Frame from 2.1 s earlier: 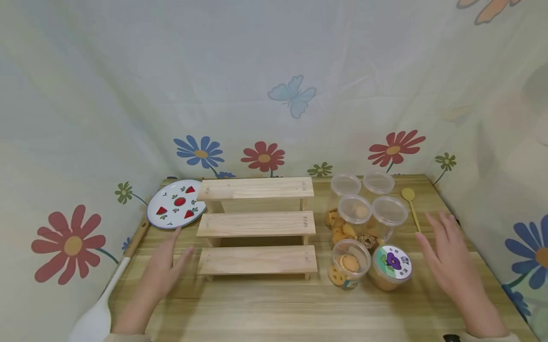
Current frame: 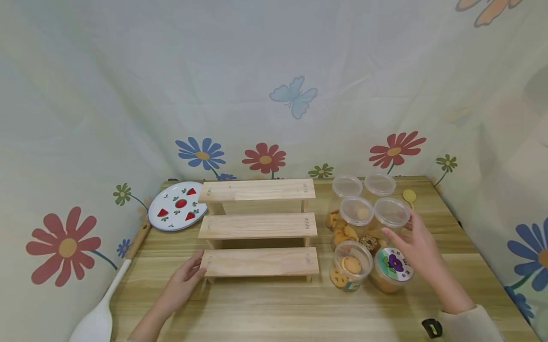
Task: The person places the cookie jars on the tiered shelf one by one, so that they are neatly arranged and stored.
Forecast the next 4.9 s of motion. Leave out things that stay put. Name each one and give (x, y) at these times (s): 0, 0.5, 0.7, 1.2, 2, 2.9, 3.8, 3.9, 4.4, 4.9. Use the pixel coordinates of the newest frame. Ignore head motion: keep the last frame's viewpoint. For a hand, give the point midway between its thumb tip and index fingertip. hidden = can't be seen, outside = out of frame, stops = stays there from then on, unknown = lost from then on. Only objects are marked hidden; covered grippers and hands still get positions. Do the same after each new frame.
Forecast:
tall clear jar of chocolate and plain cookies: (382, 227) (384, 225) (388, 223) (393, 219) (400, 217) (385, 232) (338, 228) (334, 227) (308, 222) (279, 221)
right hand: (384, 216) (387, 215) (390, 212) (396, 208) (406, 207) (390, 220) (344, 214) (339, 213) (311, 207) (281, 206)

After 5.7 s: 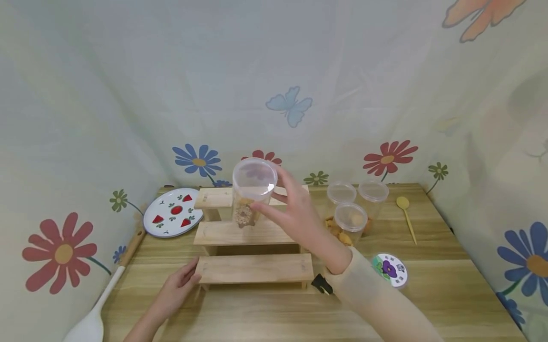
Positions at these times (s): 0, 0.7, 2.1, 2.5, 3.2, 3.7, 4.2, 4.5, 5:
tall clear jar of chocolate and plain cookies: (251, 195) (232, 182) (231, 171) stops
right hand: (253, 184) (231, 166) (232, 152) (234, 155) (240, 169) (252, 184) (271, 196) (283, 204) (313, 208)

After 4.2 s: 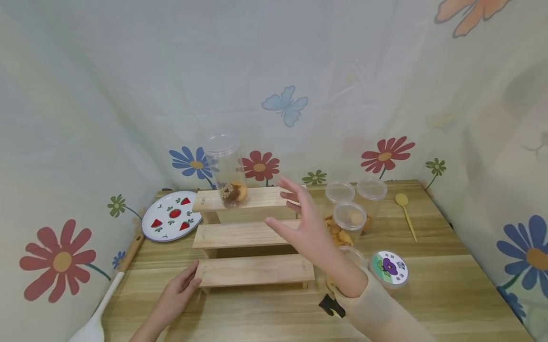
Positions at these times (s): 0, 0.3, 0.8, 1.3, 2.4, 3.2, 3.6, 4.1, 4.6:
right hand: (268, 197) (281, 204) (311, 207) (334, 213) (347, 215) (341, 217) (342, 217) (344, 215) (342, 209)

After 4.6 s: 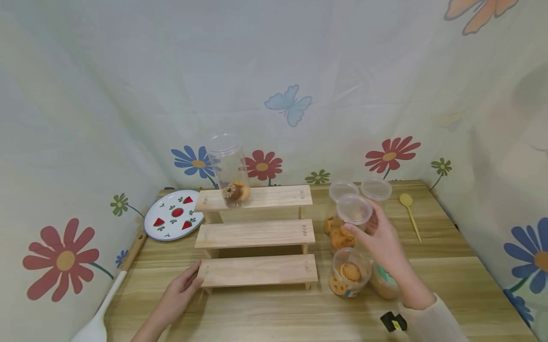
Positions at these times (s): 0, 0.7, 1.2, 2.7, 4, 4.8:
tall clear jar of pretzel-shaped cookies: (348, 225) (343, 219) (337, 216) (313, 186) (281, 170) (278, 169)
right hand: (346, 210) (343, 203) (338, 201) (315, 172) (279, 151) (275, 145)

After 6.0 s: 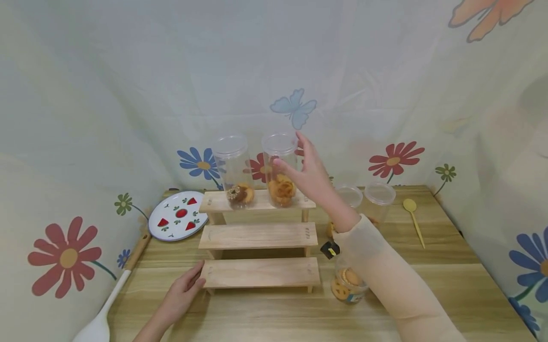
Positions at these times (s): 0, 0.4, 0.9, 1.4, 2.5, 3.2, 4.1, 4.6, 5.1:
tall clear jar of round cookies: (374, 208) (374, 208) (374, 208) (374, 208) (374, 208) (372, 212) (372, 213) (374, 220) (377, 219)
right hand: (281, 146) (291, 148) (322, 155) (347, 165) (380, 192) (375, 195) (376, 197) (379, 203) (381, 204)

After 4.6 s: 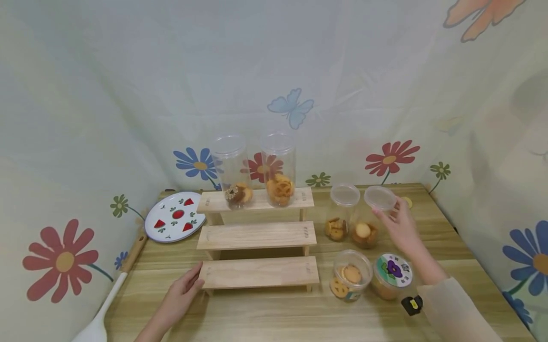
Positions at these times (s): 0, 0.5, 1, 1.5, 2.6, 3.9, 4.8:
tall clear jar of round cookies: (372, 218) (376, 217) (376, 217) (369, 218) (324, 227) (262, 213) (244, 215)
right hand: (376, 201) (378, 202) (380, 202) (374, 204) (326, 209) (262, 194) (240, 195)

